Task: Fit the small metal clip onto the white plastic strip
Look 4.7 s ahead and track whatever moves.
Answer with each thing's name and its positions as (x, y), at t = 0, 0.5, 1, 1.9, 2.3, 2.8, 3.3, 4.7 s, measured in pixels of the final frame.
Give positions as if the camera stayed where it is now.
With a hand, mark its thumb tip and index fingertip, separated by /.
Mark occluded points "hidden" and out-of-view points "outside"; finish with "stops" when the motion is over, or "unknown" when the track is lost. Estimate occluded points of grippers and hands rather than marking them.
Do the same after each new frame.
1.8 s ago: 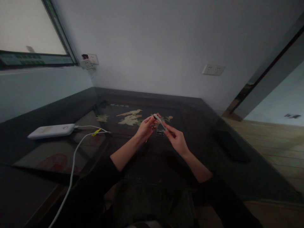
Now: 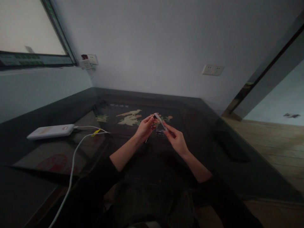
white plastic strip-like brush: (165, 127) (166, 125) (163, 128) (164, 128) (167, 125) (173, 124) (173, 129) (174, 140)
small metal clip-like razor cartridge: (155, 117) (156, 117) (155, 117) (155, 117) (156, 117) (156, 117) (159, 123) (160, 128)
left hand: (155, 118)/(157, 115) (155, 118)/(157, 115) (155, 117)/(157, 115) (155, 118)/(157, 115) (155, 118)/(158, 115) (156, 119)/(156, 115) (162, 126)/(159, 120) (164, 133)/(162, 126)
right hand: (164, 132)/(162, 122) (166, 130)/(164, 121) (164, 132)/(161, 124) (165, 132)/(161, 123) (167, 129)/(165, 120) (173, 126)/(172, 117) (174, 131)/(171, 129) (170, 130)/(170, 130)

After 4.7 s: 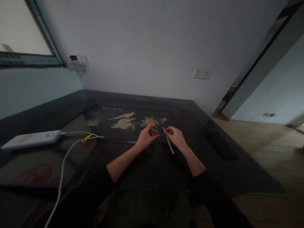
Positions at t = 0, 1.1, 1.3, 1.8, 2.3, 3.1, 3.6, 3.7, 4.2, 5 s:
white plastic strip-like brush: (169, 142) (169, 144) (169, 144) hidden hidden (170, 150) stops
left hand: (159, 136)/(157, 128) (155, 133)/(154, 124) (153, 130)/(154, 123) (154, 138)/(153, 130) stops
right hand: (165, 132)/(165, 132) (154, 127)/(154, 129) (157, 126)/(156, 127) (156, 131)/(156, 132) (155, 133)/(155, 133) (156, 133)/(155, 134) (156, 133)/(155, 133) (156, 133)/(156, 132) (157, 132)/(156, 132) (156, 135)/(155, 135)

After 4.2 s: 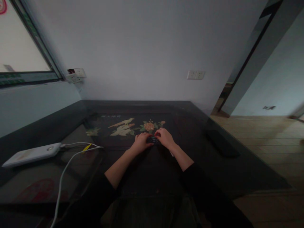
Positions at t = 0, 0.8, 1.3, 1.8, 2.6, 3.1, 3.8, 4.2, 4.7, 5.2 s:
white plastic strip-like brush: (171, 153) (171, 152) hidden hidden (171, 153) (168, 148) (168, 144) (168, 147) stops
small metal clip-like razor cartridge: (153, 137) (153, 138) hidden hidden (153, 137) (153, 135) (154, 131) (154, 130) (153, 130) (151, 135)
left hand: (152, 144)/(153, 136) (153, 145)/(153, 137) (153, 144)/(153, 138) (154, 144)/(153, 138) (153, 145)/(153, 137) (152, 141)/(154, 136) (152, 136)/(153, 134) (152, 133)/(153, 131) (152, 133)/(152, 130) (143, 135)/(141, 137)
right hand: (156, 136)/(155, 136) (155, 139)/(154, 139) (154, 140)/(154, 139) (154, 140)/(154, 140) (154, 139)/(155, 139) (155, 137)/(155, 137) (154, 131)/(156, 133) (154, 128)/(152, 134) (154, 130)/(151, 133) (152, 132)/(150, 137)

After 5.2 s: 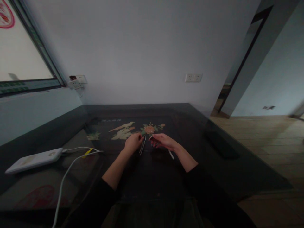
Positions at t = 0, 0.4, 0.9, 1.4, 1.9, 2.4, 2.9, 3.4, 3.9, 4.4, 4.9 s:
silver and black razor handle: (143, 144) (145, 146) (145, 143) (144, 133) (147, 135) stops
small metal clip-like razor cartridge: (151, 138) (150, 137) (152, 135) (157, 128) stops
left hand: (143, 138)/(142, 140) (146, 141)/(142, 144) (146, 143)/(143, 144) (149, 132)/(146, 133) (150, 134)/(151, 135) (149, 135)/(151, 134) (149, 135)/(151, 133) (149, 135)/(151, 134) (149, 136)/(150, 137) (149, 136)/(151, 135) (149, 136)/(152, 133)
right hand: (152, 135)/(150, 140) (151, 136)/(149, 141) (153, 132)/(151, 136) (157, 127)/(156, 129) (154, 132)/(153, 128) (153, 133)/(152, 128) (154, 133)/(152, 128) stops

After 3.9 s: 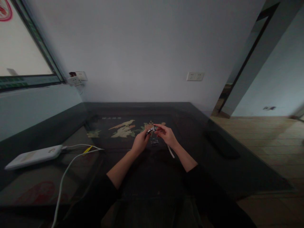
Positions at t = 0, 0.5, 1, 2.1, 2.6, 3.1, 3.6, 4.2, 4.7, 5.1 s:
right hand: (154, 132)/(153, 125) (155, 132)/(154, 125) (156, 131)/(154, 124) (156, 132)/(153, 125) (156, 132)/(153, 126) (155, 133)/(153, 127) (155, 134)/(153, 128) (157, 129)/(154, 127) (155, 132)/(155, 129) (154, 135)/(153, 132)

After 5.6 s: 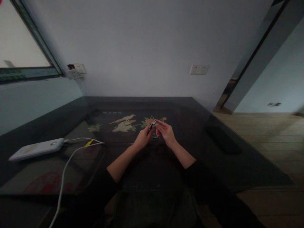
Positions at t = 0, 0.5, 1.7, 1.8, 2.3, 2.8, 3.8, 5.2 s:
white plastic strip-like brush: (169, 142) (169, 141) (172, 148) (172, 148) (172, 149) (172, 148) (172, 149) hidden
small metal clip-like razor cartridge: (155, 122) (156, 127) (155, 123) (156, 123) (155, 123) (154, 122) (155, 123) (146, 117)
left hand: (153, 130)/(154, 128) (152, 131)/(153, 131) (152, 129)/(153, 130) (152, 129)/(153, 129) (151, 130)/(153, 128) (153, 128)/(154, 129) (157, 131)/(158, 136) (151, 123)/(156, 122)
right hand: (155, 125)/(154, 120) (156, 129)/(154, 126) (155, 125)/(155, 123) (155, 124)/(155, 124) (155, 124)/(155, 124) (157, 122)/(156, 122) (157, 124)/(157, 124) (148, 133)/(147, 131)

